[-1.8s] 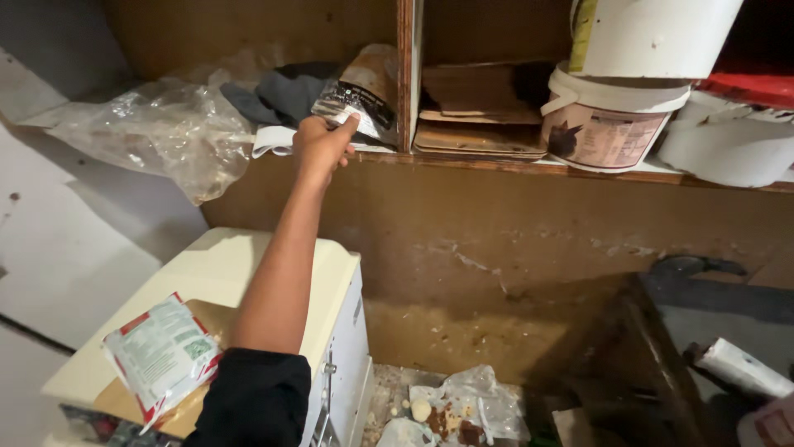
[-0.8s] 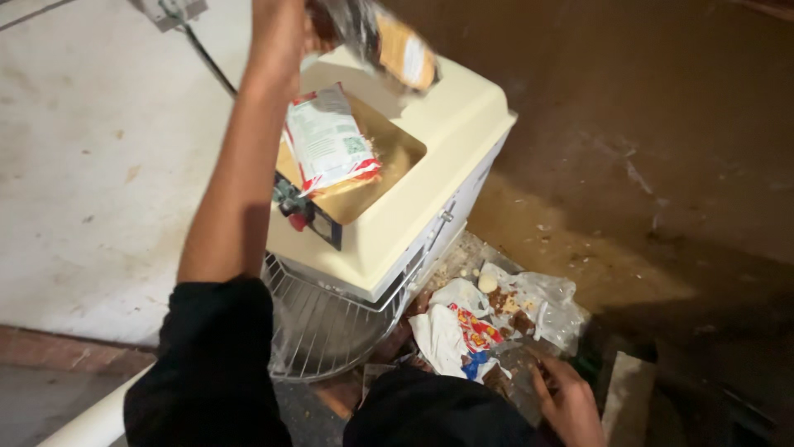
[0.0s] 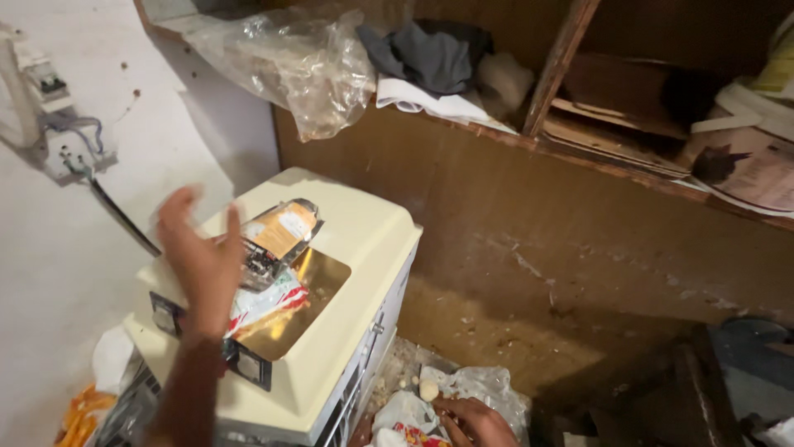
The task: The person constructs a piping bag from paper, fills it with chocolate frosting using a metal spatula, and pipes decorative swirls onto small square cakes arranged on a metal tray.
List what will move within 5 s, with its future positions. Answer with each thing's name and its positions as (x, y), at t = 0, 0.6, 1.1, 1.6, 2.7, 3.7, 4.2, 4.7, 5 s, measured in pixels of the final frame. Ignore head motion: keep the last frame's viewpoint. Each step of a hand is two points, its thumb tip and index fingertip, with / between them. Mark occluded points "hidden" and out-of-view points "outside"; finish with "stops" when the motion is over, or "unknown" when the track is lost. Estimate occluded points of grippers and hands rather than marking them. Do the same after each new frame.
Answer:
white piping paper: (428, 102) (469, 93) (506, 57) (586, 20) outside outside outside outside outside
left hand: (239, 215)/(203, 200) (462, 94)/(466, 95) (509, 42)/(499, 35) outside outside unknown
right hand: (443, 420)/(436, 398) (507, 393)/(505, 375) (509, 286)/(507, 256) (481, 181)/(521, 122) outside unknown

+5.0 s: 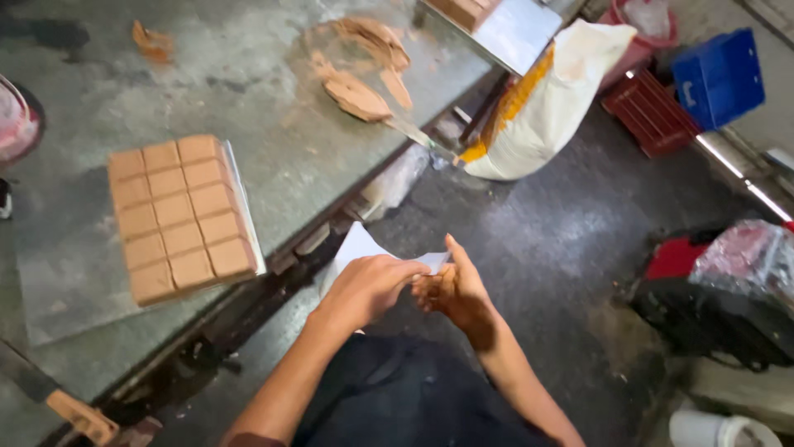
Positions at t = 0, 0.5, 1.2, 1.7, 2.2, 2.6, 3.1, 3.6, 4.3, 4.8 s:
white piping paper: (366, 255) (385, 134) (408, 71) (405, 76) (381, 57) (349, 104) (348, 151) (364, 157) (363, 138) (379, 138)
left hand: (401, 282)/(423, 270) (354, 154)/(366, 144) (369, 93)/(360, 71) (376, 88)/(362, 70) (321, 92)/(307, 64) (256, 98)/(249, 89) (274, 110)/(267, 94) (272, 130)/(259, 110) (261, 124)/(250, 113) (283, 129)/(270, 114)
right hand: (453, 239)/(420, 282) (431, 140)/(419, 149) (429, 25)/(433, 42) (426, 21)/(429, 14) outside (386, 51)/(385, 17) (383, 103)/(365, 105) (397, 105)/(379, 101) (402, 82)/(381, 81) (418, 108)/(396, 105)

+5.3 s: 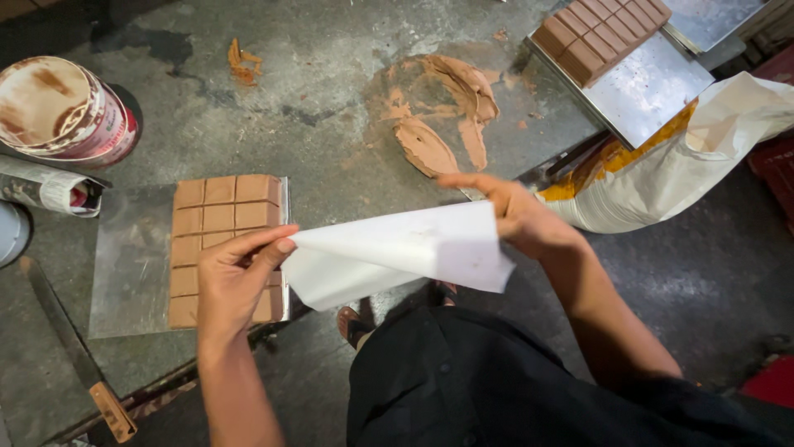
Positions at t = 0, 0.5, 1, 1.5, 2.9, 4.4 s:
white piping paper: (395, 252) (365, 201) (400, 205) (434, 203) (391, 169) (397, 209)
left hand: (292, 245)/(291, 227) (244, 230)/(245, 215) (294, 247)/(292, 226) (303, 243)/(305, 226) (403, 245)/(416, 256) (404, 280)/(400, 262)
right hand: (470, 232)/(447, 189) (468, 179)/(461, 167) (462, 191)/(449, 169) (466, 195)/(445, 154) (473, 180)/(435, 160) (530, 144)/(506, 139)

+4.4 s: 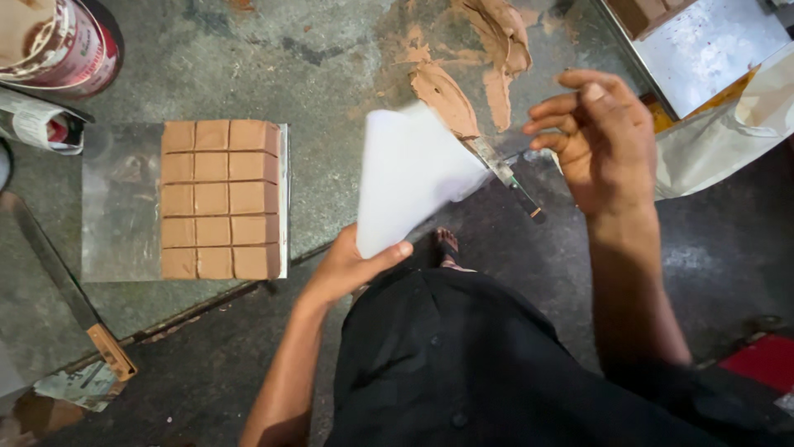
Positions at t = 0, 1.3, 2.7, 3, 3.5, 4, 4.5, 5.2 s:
white piping paper: (407, 174) (452, 235) (324, 197) (324, 188) (369, 150) (345, 173) (340, 194) (337, 216)
metal spatula: (486, 151) (486, 151) (475, 128) (477, 125) (513, 118) (549, 112) (476, 113) (463, 175)
left hand: (408, 253)/(406, 232) (403, 268)/(396, 246) (332, 239)/(314, 219) (331, 232)/(315, 212) (364, 200)/(350, 172) (337, 221)/(321, 200) (325, 237)/(310, 219) (289, 251)/(286, 232)
right hand: (573, 112)/(543, 102) (483, 247)/(450, 222) (497, 165)/(495, 141) (487, 167)/(488, 138) (531, 170)/(525, 142) (550, 162)/(559, 136) (480, 157)/(484, 132) (514, 184)/(494, 166)

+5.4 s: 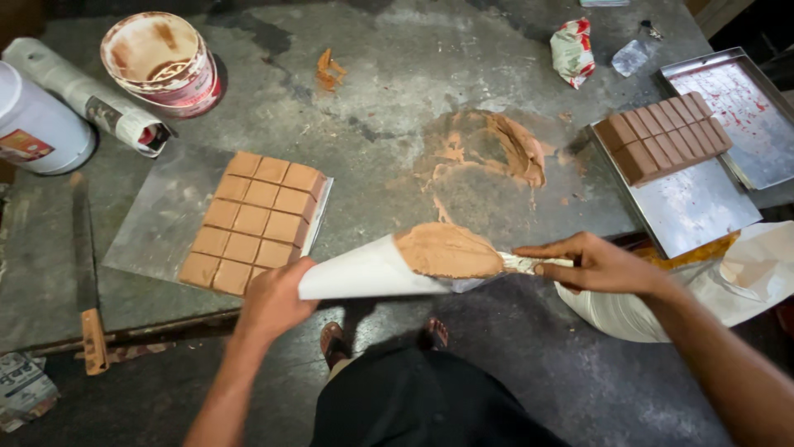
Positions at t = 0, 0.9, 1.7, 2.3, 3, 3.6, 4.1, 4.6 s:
white piping paper: (370, 271) (362, 269) (321, 205) (384, 218) (350, 216) (383, 245) (427, 249) (431, 258)
metal spatula: (486, 260) (501, 240) (571, 221) (583, 230) (584, 231) (562, 231) (574, 224) (629, 188)
left hand: (313, 292)/(315, 271) (315, 280)/(312, 267) (387, 254)/(378, 258) (368, 248)/(359, 232) (382, 259)/(376, 254) (434, 288)/(425, 282) (445, 305)/(437, 268) (421, 297)/(415, 273)
right hand: (539, 273)/(513, 251) (555, 246)/(528, 231) (635, 244)/(614, 229) (648, 254)/(630, 239) (651, 256)/(631, 240) (610, 249)/(591, 235) (631, 244)/(614, 229) (674, 191)/(667, 168)

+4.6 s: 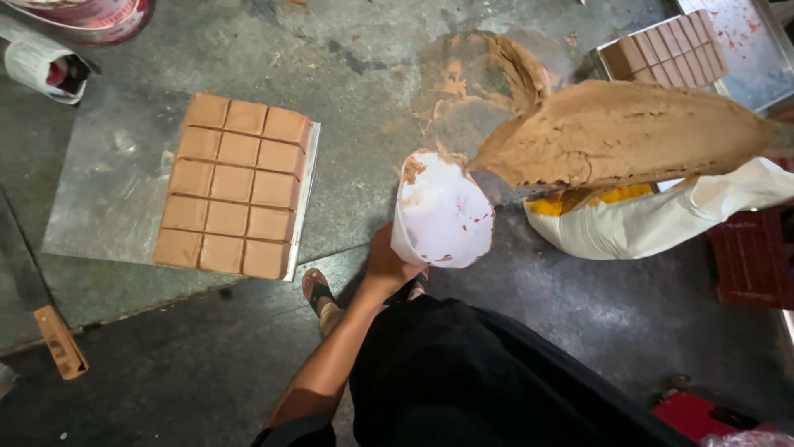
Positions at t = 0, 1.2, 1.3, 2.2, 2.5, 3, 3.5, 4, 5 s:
white piping paper: (443, 214) (541, 194) (558, 193) (559, 185) (489, 161) (459, 143) (458, 166) (424, 154) (376, 177)
metal spatula: (658, 134) (583, 147) (586, 152) (655, 65) (598, 121) (533, 185) (535, 190) (488, 183) (436, 146)
left hand: (432, 256)/(425, 231) (498, 266)/(496, 200) (509, 267)/(506, 200) (520, 250)/(521, 207) (495, 246)/(473, 187) (471, 224)/(435, 151) (472, 237)/(451, 168) (453, 224)/(427, 157) (401, 235)/(361, 168)
right hand: (711, 141)/(702, 113) (689, 112)/(690, 74) (703, 120)/(706, 81) (713, 142)/(733, 93) (705, 136)/(734, 85) (540, 231)/(541, 217) (551, 232)/(556, 216) (512, 216)/(516, 192) (463, 184)/(460, 165)

